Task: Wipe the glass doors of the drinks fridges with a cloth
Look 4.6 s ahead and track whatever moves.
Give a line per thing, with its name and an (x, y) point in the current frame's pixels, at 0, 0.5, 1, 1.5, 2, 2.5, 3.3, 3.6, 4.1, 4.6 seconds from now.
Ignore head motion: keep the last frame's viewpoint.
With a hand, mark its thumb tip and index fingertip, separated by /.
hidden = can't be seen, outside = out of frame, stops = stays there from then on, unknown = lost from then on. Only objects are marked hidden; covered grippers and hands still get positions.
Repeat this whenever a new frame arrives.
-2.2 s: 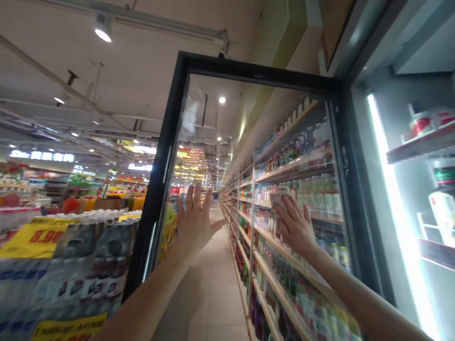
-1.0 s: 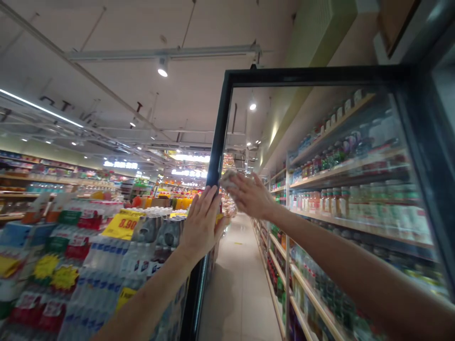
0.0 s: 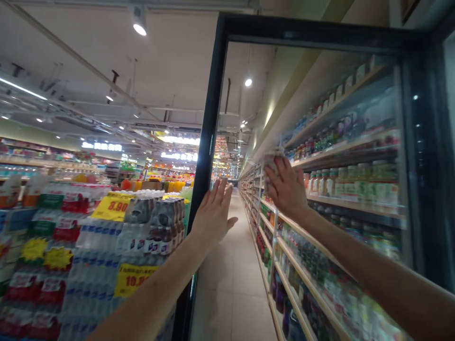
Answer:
small whitish cloth: (275, 162) (271, 249) (349, 251) (354, 276) (271, 292) (359, 308) (323, 238) (352, 235) (306, 252) (360, 229)
left hand: (234, 215)/(233, 189) (243, 256)/(242, 223) (249, 271)/(246, 241) (248, 283)/(246, 253) (240, 301)/(241, 267) (234, 305)/(239, 281) (239, 275)/(243, 245) (235, 270)/(242, 235) (237, 268)/(241, 234) (242, 275)/(244, 236)
right hand: (268, 196)/(263, 182) (280, 262)/(269, 243) (330, 275)/(333, 252) (330, 298)/(334, 272) (282, 321)/(274, 295) (343, 329)/(341, 302) (301, 260)/(301, 240) (320, 251)/(326, 231) (317, 268)/(310, 247) (328, 249)/(334, 229)

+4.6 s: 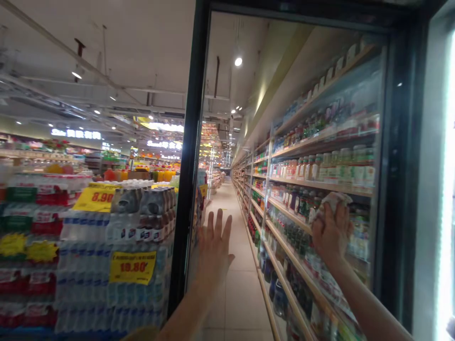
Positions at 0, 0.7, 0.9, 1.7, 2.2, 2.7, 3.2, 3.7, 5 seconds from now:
small whitish cloth: (334, 205) (308, 184) (268, 208) (250, 194) (232, 169) (223, 155) (267, 198) (273, 157) (266, 183)
left hand: (229, 252)/(231, 217) (227, 252)/(229, 221) (226, 251)/(228, 221) (269, 208)/(261, 188) (236, 192)/(244, 175) (237, 181)/(236, 162) (259, 203)/(270, 185) (277, 177)/(281, 159) (261, 190)/(267, 170)
right hand: (306, 223)/(312, 206) (285, 208)/(288, 191) (273, 221)/(263, 209) (282, 221)/(281, 205) (282, 222)/(279, 207) (281, 222)/(278, 207) (281, 223)/(278, 208) (300, 224)/(304, 209) (300, 191)/(309, 172)

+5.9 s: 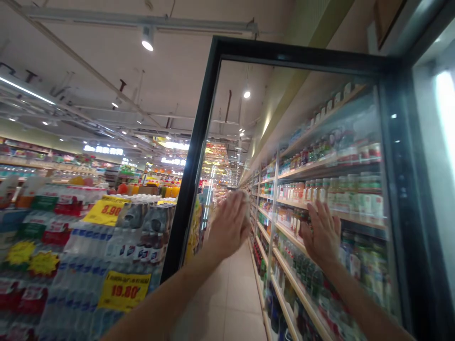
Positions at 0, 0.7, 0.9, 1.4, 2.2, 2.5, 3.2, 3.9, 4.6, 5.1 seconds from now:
small whitish cloth: (239, 201) (245, 204) (235, 196) (238, 193) (259, 190) (254, 190) (310, 195) (387, 237) (365, 252) (372, 276)
left hand: (246, 221)/(246, 198) (248, 217)/(251, 196) (243, 215)/(242, 192) (249, 215)/(248, 194) (268, 212)/(261, 182) (233, 215)/(229, 193) (239, 214)/(231, 192) (240, 213)/(233, 193) (250, 238)/(248, 217) (248, 271)/(250, 251)
right hand: (303, 223)/(309, 204) (304, 222)/(308, 203) (303, 223)/(308, 203) (304, 224)/(306, 204) (282, 223)/(284, 202) (242, 205)/(243, 187) (299, 210)/(298, 193) (367, 239)/(380, 225) (341, 259)/(355, 242) (347, 283)/(358, 263)

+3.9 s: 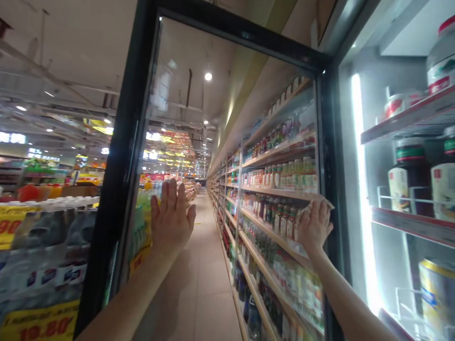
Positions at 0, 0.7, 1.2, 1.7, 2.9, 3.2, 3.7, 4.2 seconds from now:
small whitish cloth: (318, 207) (303, 223) (308, 241) (277, 266) (244, 260) (281, 243) (306, 238) (306, 217)
left hand: (192, 205)/(183, 183) (205, 230)/(200, 208) (203, 264)/(204, 244) (207, 303)/(206, 281) (194, 278)/(190, 258) stops
right hand: (305, 212)/(314, 199) (287, 232)/(297, 216) (291, 250)/(299, 233) (270, 287)/(265, 268) (243, 285)/(235, 267) (266, 262)/(271, 241) (290, 246)/(299, 229) (290, 226)/(298, 210)

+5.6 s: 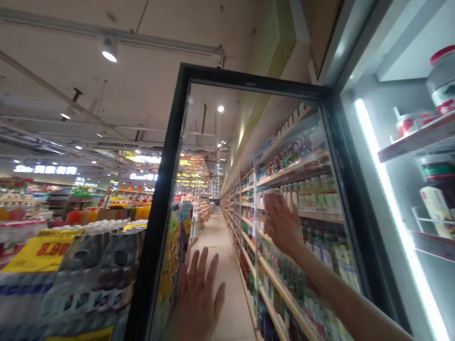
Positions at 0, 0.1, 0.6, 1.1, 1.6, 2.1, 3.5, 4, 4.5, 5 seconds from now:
small whitish cloth: (272, 198) (309, 196) (236, 197) (223, 184) (206, 163) (299, 168) (257, 196) (258, 210) (264, 219) (298, 221)
left hand: (215, 276)/(216, 252) (209, 244)/(202, 222) (209, 231)/(199, 210) (199, 216)/(195, 198) (186, 183)/(177, 161) (211, 187)/(205, 167) (224, 206)/(220, 186) (225, 219)/(220, 197) (224, 234)/(222, 210) (223, 238)/(221, 215)
right hand: (270, 221)/(266, 202) (299, 208)/(304, 191) (240, 217)/(230, 200) (226, 207)/(216, 189) (201, 188)/(195, 167) (286, 175)/(293, 160) (257, 218)/(249, 200) (257, 232)/(251, 211) (261, 242)/(256, 220) (285, 239)/(289, 217)

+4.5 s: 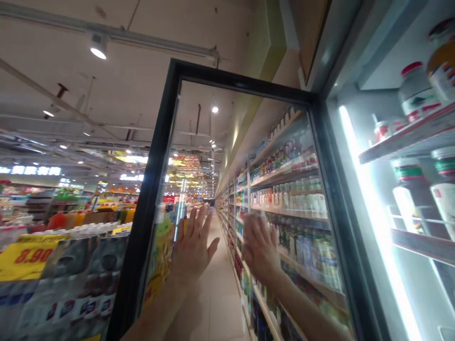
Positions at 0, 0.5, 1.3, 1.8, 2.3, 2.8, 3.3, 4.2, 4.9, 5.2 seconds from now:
small whitish cloth: (254, 221) (286, 222) (237, 214) (182, 271) outside (230, 289) (262, 269) (256, 281) (272, 249) (275, 214)
left hand: (214, 237)/(211, 213) (213, 241)/(211, 218) (192, 259)/(190, 236) (154, 316)/(165, 285) (139, 310)/(144, 277) (181, 308)/(178, 280) (190, 319)/(188, 288) (191, 305)/(189, 282) (189, 302)/(190, 280) (188, 303)/(188, 281)
right hand: (251, 244)/(246, 222) (273, 240)/(277, 218) (232, 235)/(224, 216) (192, 298)/(170, 286) outside (232, 324)/(217, 301) (260, 295)/(256, 273) (258, 309)/(249, 286) (271, 271)/(263, 250) (266, 234)/(268, 213)

